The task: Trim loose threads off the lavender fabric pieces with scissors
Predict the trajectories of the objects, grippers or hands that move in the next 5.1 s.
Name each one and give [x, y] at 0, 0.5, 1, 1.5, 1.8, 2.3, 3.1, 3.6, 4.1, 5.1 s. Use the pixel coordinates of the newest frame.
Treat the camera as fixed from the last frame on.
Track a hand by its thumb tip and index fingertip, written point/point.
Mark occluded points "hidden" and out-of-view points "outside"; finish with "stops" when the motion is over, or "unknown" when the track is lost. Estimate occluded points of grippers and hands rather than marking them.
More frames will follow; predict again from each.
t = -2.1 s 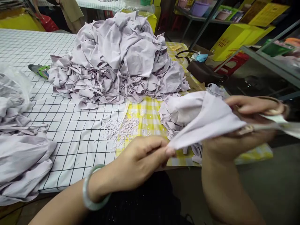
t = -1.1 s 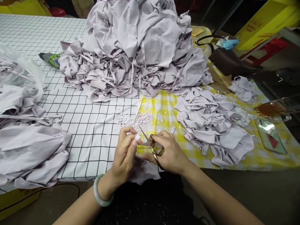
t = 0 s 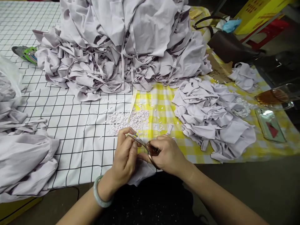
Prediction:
metal scissors with copper handles: [146, 147] [166, 139] [172, 155] [165, 160] [98, 159] [123, 161] [143, 150] [145, 147] [150, 147] [201, 105]
lavender fabric piece with straps: [141, 171] [132, 169] [119, 179] [110, 217] outside [79, 212] [109, 171] [111, 162] [115, 155] [121, 78]
left hand: [135, 142]/[142, 149] [126, 135]/[130, 144] [116, 171]/[117, 177] [118, 177]/[120, 196] [83, 209]/[93, 218] [67, 194]/[85, 195] [126, 146]/[135, 153] [131, 145]/[139, 151] [137, 144]/[144, 150] [108, 28]/[111, 20]
right hand: [137, 153]/[155, 156] [148, 151]/[156, 139] [154, 155]/[162, 155] [134, 173]/[139, 168] [95, 183]/[95, 172] [104, 174]/[115, 170] [132, 166]/[152, 159] [135, 161]/[153, 157] [139, 157]/[158, 158] [155, 101]/[159, 96]

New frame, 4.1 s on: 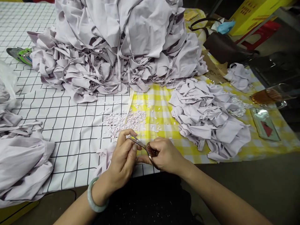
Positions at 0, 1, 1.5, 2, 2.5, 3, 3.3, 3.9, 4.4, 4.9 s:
metal scissors with copper handles: [146, 148] [192, 107] [235, 90] hidden [205, 184] [212, 128] [147, 148] [143, 153] [143, 150] [147, 149]
lavender fabric piece with straps: [109, 157] [114, 79] [148, 27] [148, 37] stops
lavender fabric piece with straps: hidden hidden [227, 132] outside [257, 150] [185, 159] [150, 199] [132, 183] [135, 178] [139, 174]
left hand: [133, 146]/[140, 152] [99, 31]/[103, 22] [151, 64]/[147, 59] [178, 75]/[167, 80] unknown
right hand: [135, 159]/[155, 159] [147, 103]/[152, 98] [219, 98]/[229, 97] unknown

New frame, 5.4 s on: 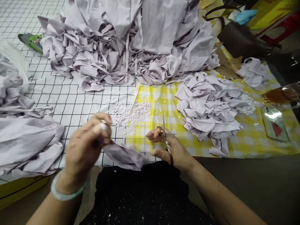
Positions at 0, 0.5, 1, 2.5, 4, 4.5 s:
metal scissors with copper handles: [165, 137] [125, 163] [105, 150] [96, 122] [68, 145] [97, 146]
lavender fabric piece with straps: [124, 155] [101, 159] [93, 162] [79, 157] [65, 175] [67, 149]
left hand: [103, 126]/[106, 137] [95, 150]/[92, 157] [95, 164]/[92, 165] [112, 164]/[105, 170] [48, 178]/[57, 187] [63, 164]/[77, 166]
right hand: [149, 152]/[154, 141] [121, 166]/[124, 164] [101, 161]/[102, 154] [85, 134]/[91, 126] [68, 160]/[63, 158] [75, 161]/[87, 152]

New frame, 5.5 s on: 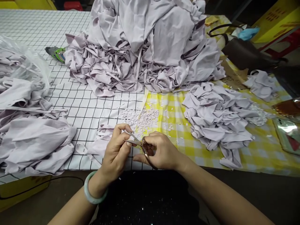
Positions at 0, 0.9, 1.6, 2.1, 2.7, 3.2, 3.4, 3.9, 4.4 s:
metal scissors with copper handles: [141, 144] [151, 142] [151, 84] [206, 102] outside hidden outside [185, 135] [165, 141]
lavender fabric piece with straps: [102, 142] [110, 139] [135, 86] hidden hidden hidden hidden hidden hidden
lavender fabric piece with straps: hidden hidden hidden [222, 102] [287, 101] outside outside [180, 159] [164, 156]
left hand: [129, 140]/[134, 149] [142, 137]/[145, 146] [134, 96]/[134, 78] unknown
right hand: [131, 159]/[150, 155] [142, 148]/[161, 152] [123, 102]/[131, 90] [201, 104]/[209, 102] outside outside outside/[286, 105] [170, 145]/[178, 139] [153, 153]/[172, 151]

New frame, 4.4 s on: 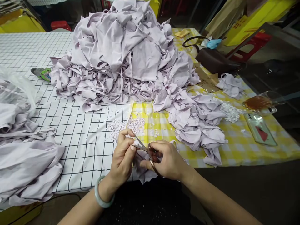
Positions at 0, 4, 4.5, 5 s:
metal scissors with copper handles: [148, 151] hidden [168, 141] [182, 133]
lavender fabric piece with straps: [144, 166] hidden [152, 177] [152, 168]

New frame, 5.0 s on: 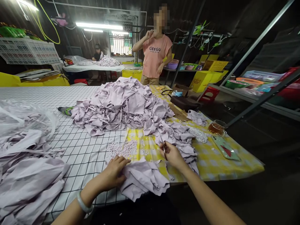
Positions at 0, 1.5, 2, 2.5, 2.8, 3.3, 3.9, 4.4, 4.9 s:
metal scissors with copper handles: [164, 149] [172, 148] [167, 150] [172, 151] [165, 153] [160, 160] [181, 144] [172, 146] [217, 111]
lavender fabric piece with straps: [143, 178] [162, 167] [161, 170] [161, 168] [161, 169] [158, 167] [169, 159] [168, 163] [194, 136]
right hand: [159, 151]/[160, 150] [169, 146]/[171, 144] [163, 151]/[165, 148] [167, 149]/[169, 150] [161, 152]/[163, 152] [152, 159]/[154, 153] [169, 146]/[170, 143] [163, 152]/[165, 149] [201, 119]/[196, 117]

